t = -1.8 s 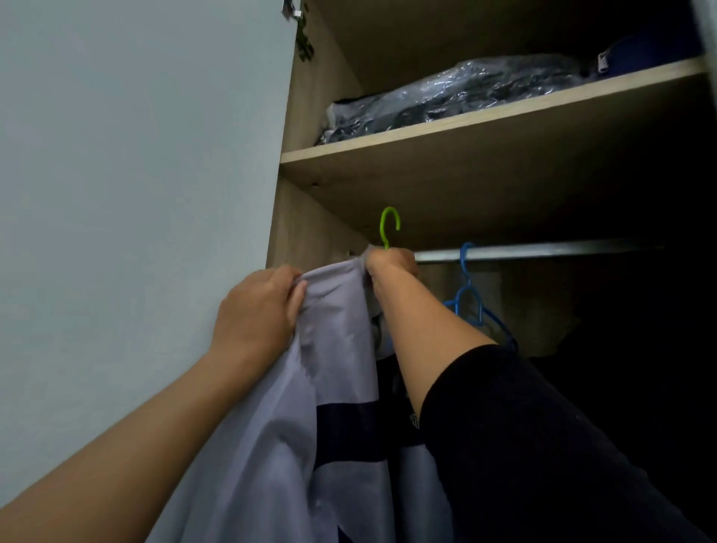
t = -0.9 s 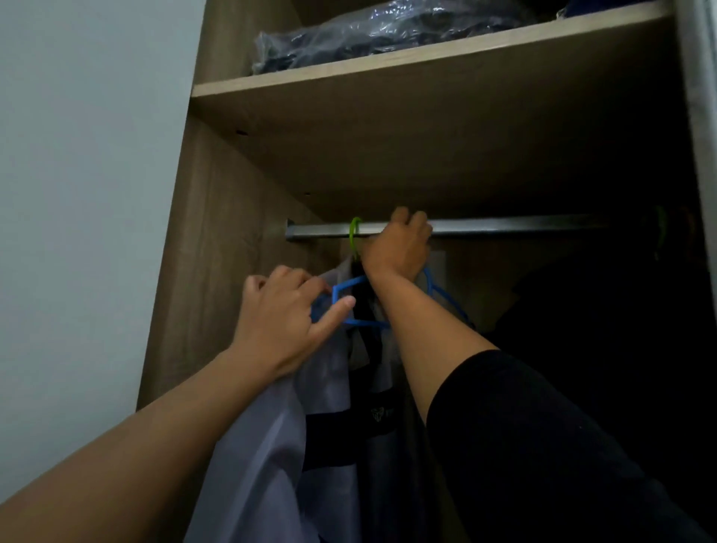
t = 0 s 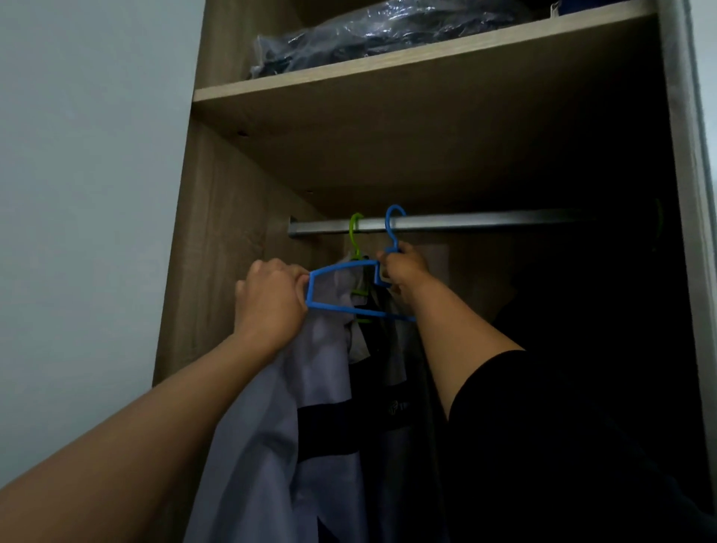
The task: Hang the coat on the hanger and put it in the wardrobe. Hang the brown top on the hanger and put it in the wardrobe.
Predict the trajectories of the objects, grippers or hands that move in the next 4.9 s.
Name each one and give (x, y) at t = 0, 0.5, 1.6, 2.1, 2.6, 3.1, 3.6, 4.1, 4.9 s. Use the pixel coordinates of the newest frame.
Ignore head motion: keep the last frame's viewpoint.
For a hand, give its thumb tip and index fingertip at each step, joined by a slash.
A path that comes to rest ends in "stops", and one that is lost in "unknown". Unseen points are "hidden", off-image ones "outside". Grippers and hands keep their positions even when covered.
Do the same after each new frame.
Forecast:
blue hanger: (383, 280) (370, 258) hidden hidden hidden hidden hidden hidden hidden
left hand: (302, 270)/(309, 272) (281, 268)/(287, 266) unknown
right hand: (376, 254)/(387, 248) (367, 227)/(376, 221) outside/(47, 495) unknown

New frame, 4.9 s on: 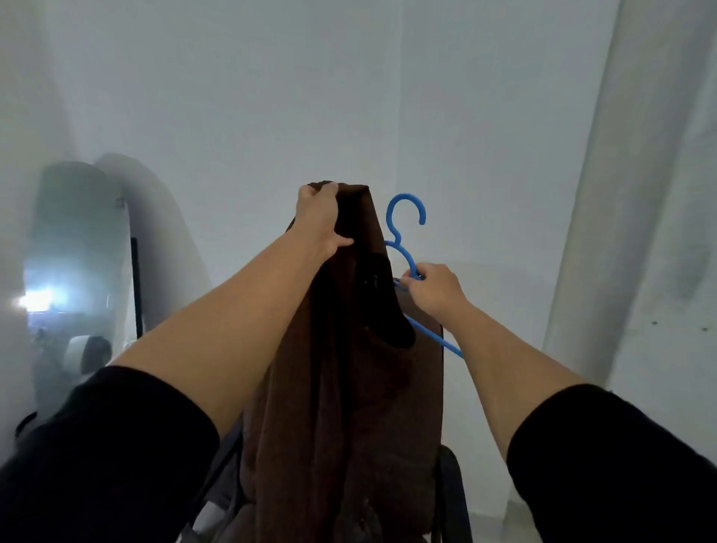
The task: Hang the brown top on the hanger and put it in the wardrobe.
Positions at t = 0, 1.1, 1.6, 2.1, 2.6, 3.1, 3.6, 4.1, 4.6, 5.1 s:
blue hanger: (401, 274) (338, 248) (364, 234) (400, 255) (413, 277) (378, 272) (396, 264) (389, 258) (354, 229) (351, 230)
brown long-sleeved top: (336, 381) (355, 387) (365, 381) (366, 377) (291, 390) (319, 370) (330, 358) (331, 356) (309, 352) (312, 356)
left hand: (336, 191)/(331, 188) (348, 263)/(320, 212) (365, 266)/(358, 266) (331, 239)/(332, 252) (285, 261)/(290, 266) (361, 207)/(367, 221) (406, 209)/(380, 214) (387, 205)/(381, 210) (349, 179)/(343, 184) (342, 184)/(336, 190)
right hand: (403, 275)/(402, 283) (353, 249)/(354, 266) (379, 235)/(378, 247) (409, 234)/(417, 264) (428, 240)/(445, 274) (389, 238)/(397, 274) (391, 235)/(386, 268) (416, 264)/(423, 282) (434, 308)/(424, 289) (418, 294)/(442, 304)

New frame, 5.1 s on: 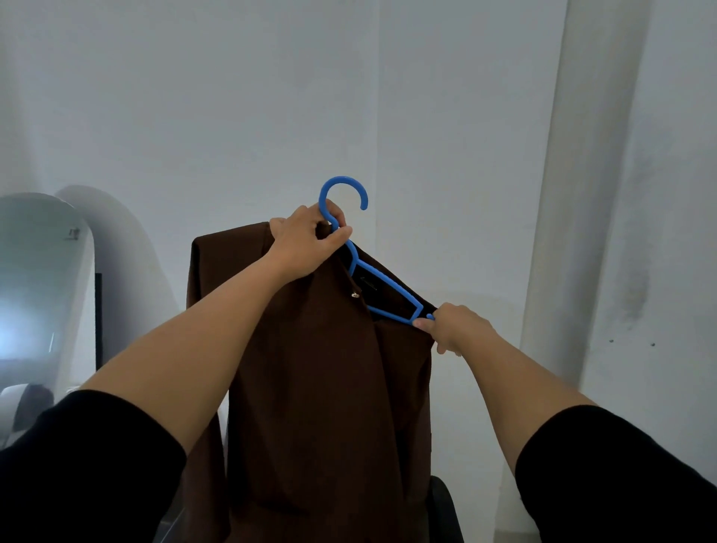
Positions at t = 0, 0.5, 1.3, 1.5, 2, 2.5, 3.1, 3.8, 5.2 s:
blue hanger: (355, 264) (357, 261) (324, 251) (325, 252) (402, 274) (606, 283) outside outside outside
brown long-sleeved top: (314, 392) (324, 392) (332, 391) (337, 399) (388, 440) (546, 461) outside outside outside
left hand: (346, 221)/(340, 227) (351, 223)/(337, 227) (316, 216)/(305, 215) (316, 215)/(307, 217) (359, 264)/(350, 250) (510, 261)/(528, 255) outside/(711, 270) outside outside
right hand: (414, 323)/(436, 332) (420, 304)/(447, 326) (390, 247)/(396, 219) (394, 246)/(398, 238) (457, 268)/(459, 271) (669, 283)/(663, 269) outside outside outside

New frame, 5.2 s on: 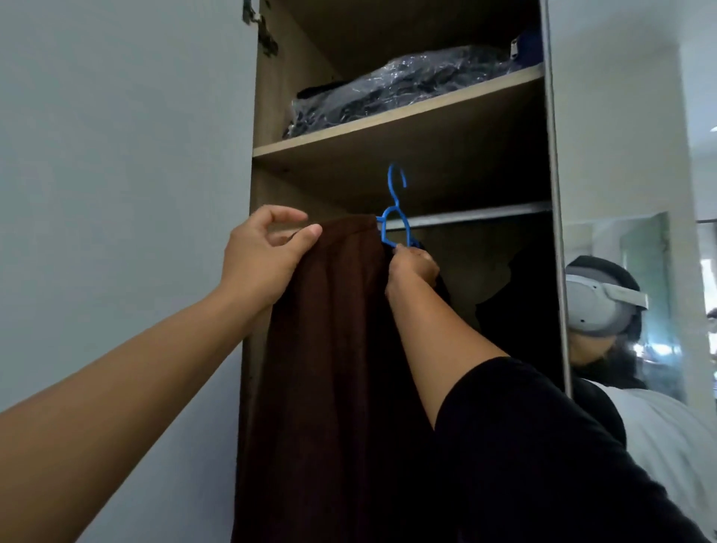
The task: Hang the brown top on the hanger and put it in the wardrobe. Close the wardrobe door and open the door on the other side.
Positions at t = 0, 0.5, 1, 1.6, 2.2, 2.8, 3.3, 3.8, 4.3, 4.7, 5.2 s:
blue hanger: (394, 235) (414, 253) (415, 267) (416, 258) (416, 258) (416, 258) (416, 258) hidden hidden hidden hidden
brown long-sleeved top: (342, 392) (365, 360) (373, 384) (378, 490) (378, 490) (378, 490) (378, 490) hidden hidden hidden hidden
white wardrobe door: (123, 257) (123, 257) (123, 257) (123, 257) (123, 257) (113, 446) (128, 489) (284, 507) (357, 464) (354, 490) outside
left hand: (322, 225)/(310, 215) (346, 257)/(337, 252) (347, 285)/(342, 279) (245, 284)/(244, 273) outside outside outside outside/(402, 373) (532, 487)/(530, 396) (626, 520)/(569, 411) unknown
right hand: (395, 246)/(393, 247) (414, 262)/(414, 269) (404, 277)/(412, 270) (368, 292)/(386, 269) outside unknown

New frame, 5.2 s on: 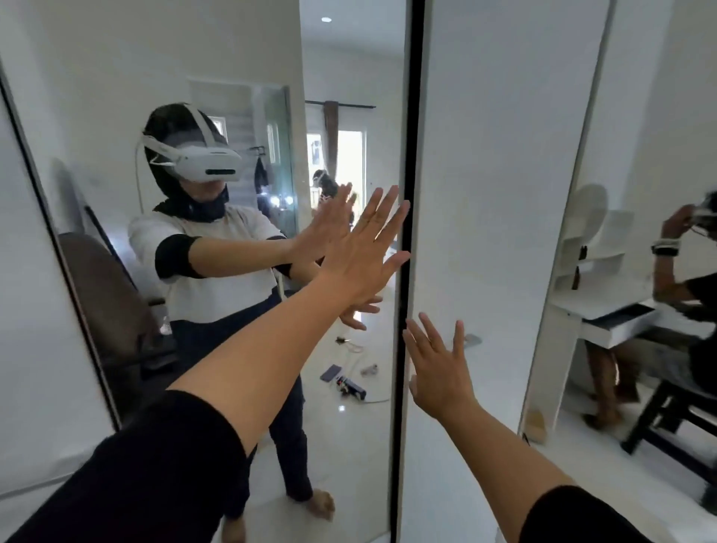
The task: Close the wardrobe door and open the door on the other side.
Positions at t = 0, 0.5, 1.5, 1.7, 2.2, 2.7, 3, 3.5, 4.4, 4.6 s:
white wardrobe door: (487, 257) (487, 257) (596, 315) (643, 307) outside (712, 250) (708, 253) outside hidden hidden
left hand: (405, 250)/(403, 199) (437, 237)/(438, 194) (700, 311)/outside outside outside outside outside (679, 240)/(646, 227) unknown
right hand: (421, 385)/(417, 339) (427, 352)/(414, 318) (614, 419)/(619, 377) (696, 423)/(701, 387) outside outside outside outside unknown

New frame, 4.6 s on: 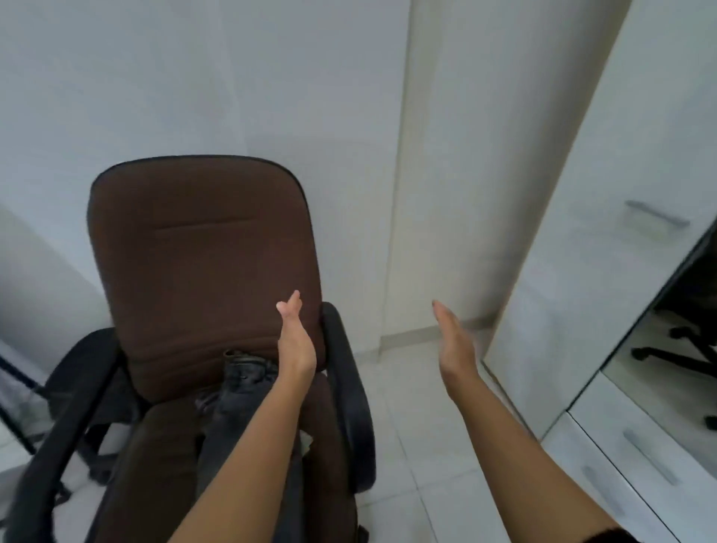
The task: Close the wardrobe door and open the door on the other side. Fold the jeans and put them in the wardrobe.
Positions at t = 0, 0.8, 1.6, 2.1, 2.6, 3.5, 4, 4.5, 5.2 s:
dark grey jeans: (241, 431) (241, 431) (246, 446) (220, 416) (33, 534) hidden outside outside outside
left hand: (280, 303)/(297, 292) (187, 357)/(182, 367) (232, 358)/(225, 362) (192, 320)/(193, 322) (97, 249)/(95, 285) outside outside outside outside
right hand: (435, 310)/(431, 300) (265, 353)/(274, 354) (266, 379)/(286, 363) (253, 376)/(247, 375) (207, 380)/(206, 374) (220, 316)/(226, 213) (215, 289)/(240, 280) (188, 147)/(197, 138) outside

